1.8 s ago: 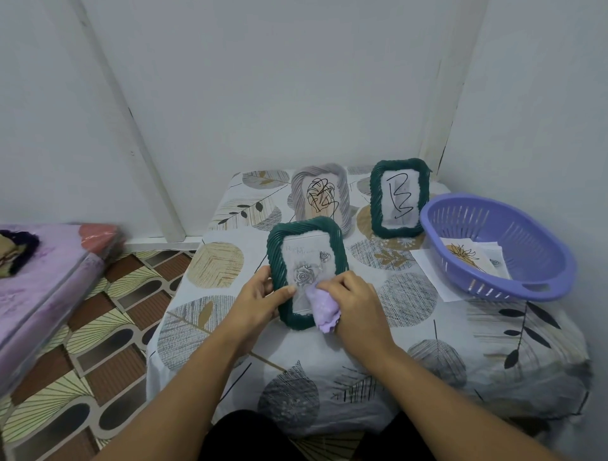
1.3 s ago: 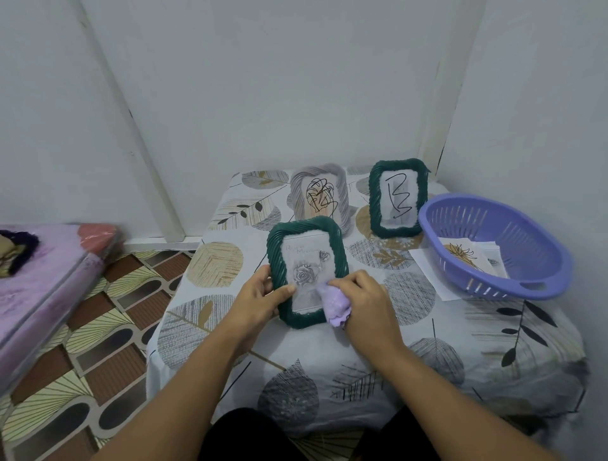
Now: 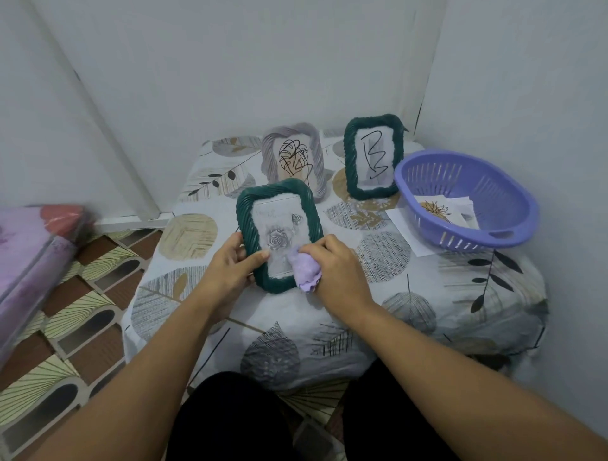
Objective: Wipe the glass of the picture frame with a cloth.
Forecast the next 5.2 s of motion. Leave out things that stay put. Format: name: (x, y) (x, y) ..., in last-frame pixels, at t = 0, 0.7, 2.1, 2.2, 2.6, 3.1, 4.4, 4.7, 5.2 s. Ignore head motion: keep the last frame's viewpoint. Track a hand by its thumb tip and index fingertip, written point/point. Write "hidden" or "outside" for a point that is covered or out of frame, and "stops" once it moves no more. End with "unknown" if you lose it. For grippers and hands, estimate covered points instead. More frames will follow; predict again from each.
green picture frame with gray flower print: (280, 235) (281, 235) (282, 236) (283, 236) (283, 235) (284, 237) (247, 223) (247, 221) (255, 218)
lilac cloth: (306, 270) (311, 258) (322, 253) (313, 261) (294, 281) (326, 238) (333, 229) (326, 228) (329, 217)
left hand: (269, 252)/(266, 236) (269, 251)/(267, 235) (269, 251)/(267, 236) (269, 252)/(267, 237) (269, 253)/(267, 239) (270, 252)/(268, 236) (231, 240)/(230, 224) (228, 236)/(228, 222) (237, 233)/(235, 218)
right hand: (309, 286)/(299, 255) (318, 270)/(305, 243) (326, 264)/(314, 239) (315, 275)/(304, 247) (298, 291)/(286, 262) (328, 249)/(317, 224) (330, 215)/(337, 211) (319, 215)/(329, 211) (296, 181)/(295, 189)

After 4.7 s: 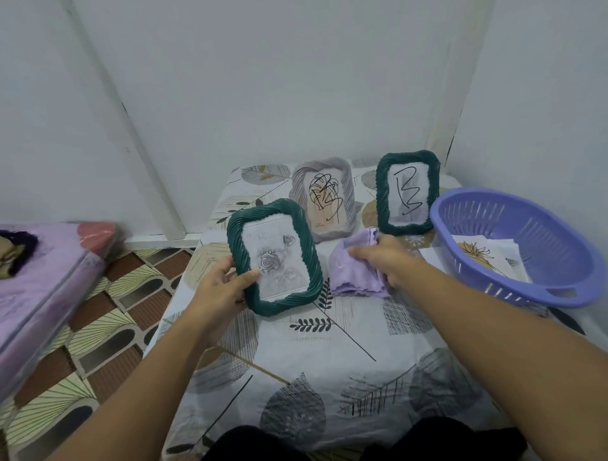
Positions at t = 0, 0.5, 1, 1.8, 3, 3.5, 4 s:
green picture frame with gray flower print: (275, 257) (283, 254) (274, 252) (242, 215) stops
lilac cloth: (356, 267) (368, 263) stops
left hand: (255, 273)/(256, 257) (265, 269)/(264, 253) (253, 267)/(254, 252) (221, 230)/(230, 223) (219, 214)/(209, 218) (282, 193)/(282, 189) (305, 202)/(296, 202)
right hand: (349, 253)/(359, 248) (328, 219)/(325, 226) (304, 213)/(287, 237) (277, 176)/(247, 205) (290, 203)/(279, 231) (338, 202)/(335, 194) (347, 196)/(339, 206)

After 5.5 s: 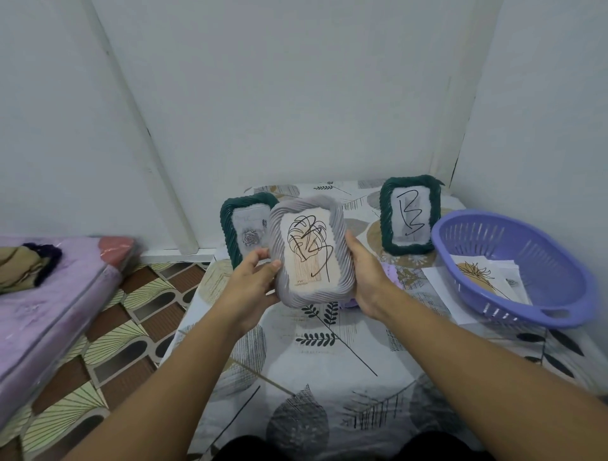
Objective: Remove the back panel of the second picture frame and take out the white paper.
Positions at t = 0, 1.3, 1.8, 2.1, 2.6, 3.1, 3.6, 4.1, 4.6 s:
gray picture frame: (311, 250) (289, 291) (297, 314) (299, 319) stops
brown cardboard back panel: hidden (293, 290) (295, 313) (297, 318) stops
left hand: (279, 264)/(282, 257) (257, 261)/(262, 266) (266, 280)/(266, 288) (272, 286)/(266, 283) (268, 282)/(269, 288) (272, 282)/(270, 289) (265, 286)/(269, 286) (263, 286)/(267, 286) (265, 282)/(259, 278)
right hand: (346, 231)/(320, 246) (310, 264)/(314, 247) (315, 295)/(322, 286) (324, 292)/(330, 295) (315, 276)/(325, 281) (311, 276)/(326, 284) (314, 276)/(325, 282) (322, 276)/(329, 286) (323, 276)/(325, 283)

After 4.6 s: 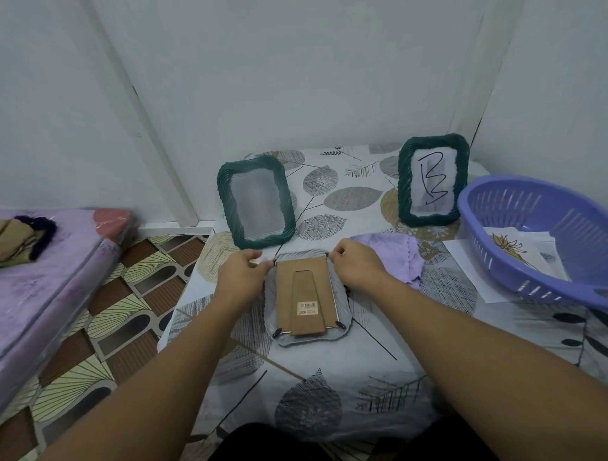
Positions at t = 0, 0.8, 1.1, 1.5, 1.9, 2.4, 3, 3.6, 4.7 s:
left hand: (269, 257)/(263, 252) (273, 280)/(263, 279) (282, 324)/(279, 323) (279, 329)/(279, 325) (278, 326)/(285, 326) (276, 323)/(287, 327) (277, 323)/(289, 328) (276, 286)/(274, 291) (285, 289)/(280, 294)
right hand: (334, 250)/(336, 258) (335, 268)/(334, 260) (334, 311)/(336, 310) (339, 320)/(338, 317) (340, 320)/(336, 317) (341, 321)/(336, 318) (345, 320)/(335, 321) (299, 277)/(317, 267) (283, 289)/(321, 266)

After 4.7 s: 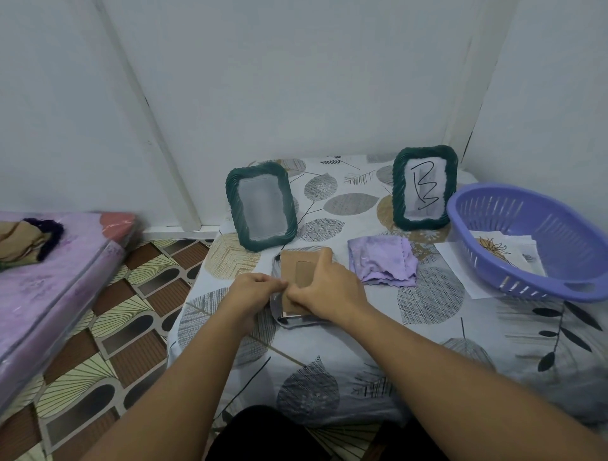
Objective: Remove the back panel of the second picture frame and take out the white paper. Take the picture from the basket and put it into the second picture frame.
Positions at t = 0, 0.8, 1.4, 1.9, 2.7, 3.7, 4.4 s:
lilac cloth: (382, 259) (382, 259) (382, 259) (360, 263) (357, 229) stops
gray picture frame: (304, 290) (308, 302) (321, 286) stops
brown cardboard back panel: (302, 279) (301, 271) (373, 251) (394, 257) (391, 262) (398, 276) (398, 276)
left hand: (288, 284)/(283, 290) (277, 274)/(279, 281) (324, 237)/(321, 243) (360, 243)/(350, 242) (331, 217)/(330, 212) (303, 271)/(279, 269) (305, 290)/(280, 284)
right hand: (287, 283)/(321, 263) (300, 273)/(320, 255) (380, 249)/(376, 242) (402, 251)/(400, 245) (398, 255)/(402, 249) (328, 274)/(336, 272) (319, 293)/(332, 278)

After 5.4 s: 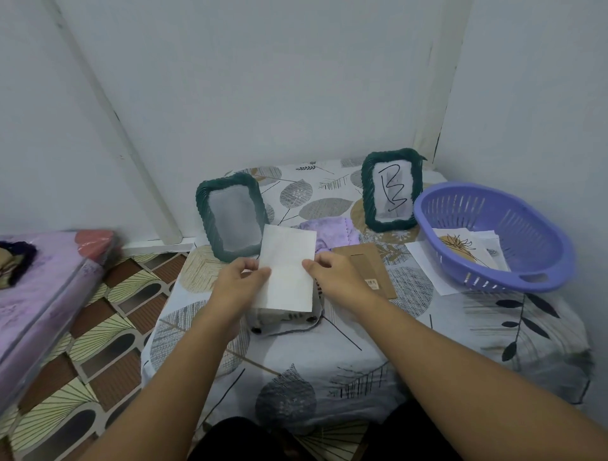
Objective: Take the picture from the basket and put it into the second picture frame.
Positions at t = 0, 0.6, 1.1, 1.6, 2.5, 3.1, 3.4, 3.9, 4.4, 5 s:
white paper sheet: (286, 268) (363, 252) (411, 255) (433, 268) (432, 279) stops
orange flower picture: (462, 247) (462, 247) (462, 247) (462, 247) (462, 247) (456, 246) (453, 248) (453, 245) (455, 237) (404, 201)
purple plastic basket: (494, 238) (494, 238) (503, 229) (501, 231) (496, 232) (488, 235) (489, 236) (491, 236) (494, 235) (507, 232)
left hand: (266, 268)/(264, 272) (346, 252)/(338, 261) (394, 252)/(390, 260) (421, 262)/(417, 265) (413, 216)/(415, 229) (425, 231)/(421, 245) (426, 230)/(421, 244) (427, 230)/(419, 244) (428, 229)/(421, 240) (404, 200)/(404, 207)
right hand: (305, 261)/(308, 276) (411, 232)/(415, 226) (477, 251)/(472, 257) (470, 259)/(473, 264) (452, 251)/(461, 264) (469, 255)/(486, 251) (472, 271)/(487, 244) (491, 256)/(490, 258) (497, 236)/(489, 242) (419, 214)/(423, 216)

